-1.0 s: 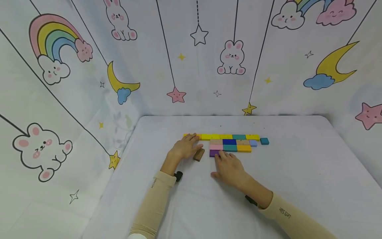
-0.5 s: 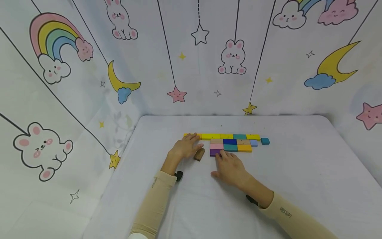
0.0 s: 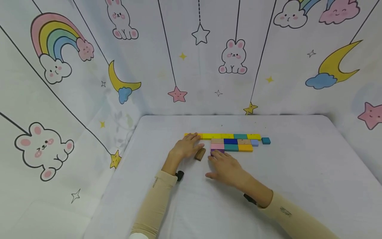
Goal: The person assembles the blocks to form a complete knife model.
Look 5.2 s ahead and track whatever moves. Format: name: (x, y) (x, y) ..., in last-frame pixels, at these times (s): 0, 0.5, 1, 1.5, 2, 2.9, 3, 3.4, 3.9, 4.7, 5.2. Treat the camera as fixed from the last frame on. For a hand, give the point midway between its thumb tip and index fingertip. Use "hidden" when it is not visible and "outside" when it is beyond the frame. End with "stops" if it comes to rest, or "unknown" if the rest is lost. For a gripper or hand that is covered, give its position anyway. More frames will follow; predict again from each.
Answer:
brown wooden rectangular block: (200, 154) (200, 154) (200, 154) (201, 157) (202, 163) (208, 167) (210, 167) (214, 167) (222, 166) (229, 165) (231, 164)
right hand: (208, 168) (202, 167) (201, 168) (203, 172) (203, 178) (208, 186) (209, 186) (213, 186) (220, 185) (226, 181) (228, 178)

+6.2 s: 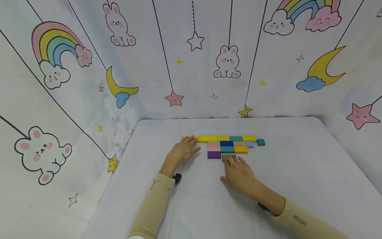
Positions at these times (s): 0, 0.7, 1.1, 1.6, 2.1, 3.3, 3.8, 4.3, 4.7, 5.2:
small teal square block: (261, 142) (261, 142) (261, 142) (261, 142) (261, 142) (260, 142) (261, 142) (262, 144) (262, 146) (260, 151)
right hand: (224, 170) (224, 169) (223, 168) (223, 167) (231, 162) (255, 149) (258, 150) (260, 152) (260, 156) (257, 161)

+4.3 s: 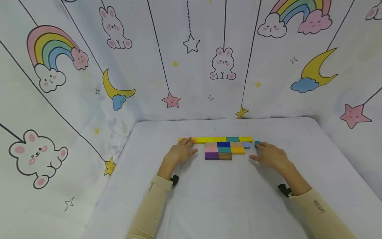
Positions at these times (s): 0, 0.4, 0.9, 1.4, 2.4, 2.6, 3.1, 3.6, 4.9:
small teal square block: (258, 144) (258, 146) (255, 151) (253, 153) (249, 156) (248, 157) (244, 158) (241, 157) hidden
right hand: (256, 152) (256, 156) (254, 161) (252, 163) (247, 167) (247, 168) (243, 168) (240, 168) unknown

